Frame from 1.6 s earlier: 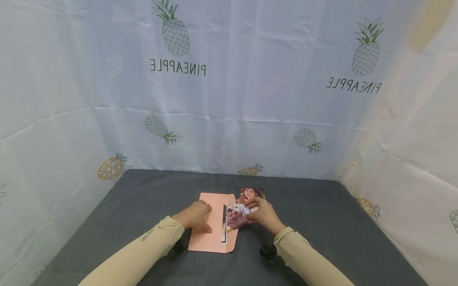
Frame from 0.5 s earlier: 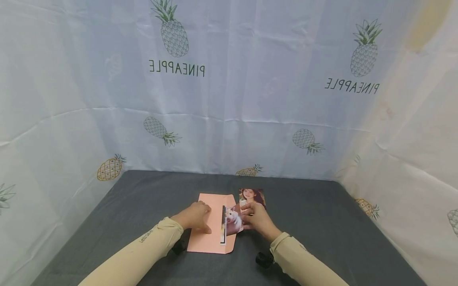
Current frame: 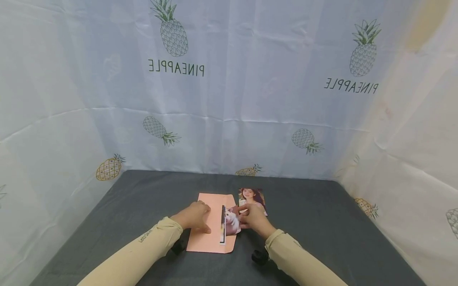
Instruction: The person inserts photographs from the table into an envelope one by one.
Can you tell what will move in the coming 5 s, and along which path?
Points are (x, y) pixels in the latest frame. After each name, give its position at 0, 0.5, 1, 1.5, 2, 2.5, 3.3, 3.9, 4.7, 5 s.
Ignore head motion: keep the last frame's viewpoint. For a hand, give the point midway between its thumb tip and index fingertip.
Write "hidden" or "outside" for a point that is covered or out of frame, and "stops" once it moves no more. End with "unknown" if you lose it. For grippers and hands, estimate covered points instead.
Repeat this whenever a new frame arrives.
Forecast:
right hand: (238, 218) (234, 220) (229, 222) (227, 223) (226, 224) (226, 224) (227, 225) (239, 207) (268, 203) (266, 207)

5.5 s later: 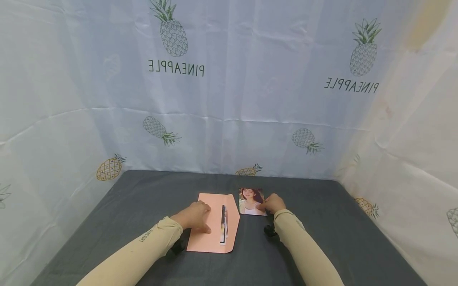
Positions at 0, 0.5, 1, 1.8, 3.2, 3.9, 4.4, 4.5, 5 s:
woman's portrait photo: (252, 201) (252, 200) (254, 199) (250, 204) (243, 213) (239, 214) (237, 217) stops
right hand: (262, 210) (263, 210) (266, 203) (260, 203) (251, 210) (247, 213) (244, 216) (243, 216) (245, 210)

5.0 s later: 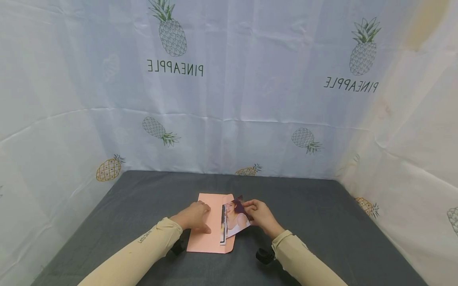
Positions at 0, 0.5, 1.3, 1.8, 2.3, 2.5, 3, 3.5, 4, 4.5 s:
woman's portrait photo: (235, 218) (235, 218) (230, 221) (228, 222) (227, 223) stops
right hand: (244, 211) (243, 211) (233, 219) (229, 222) (227, 223) stops

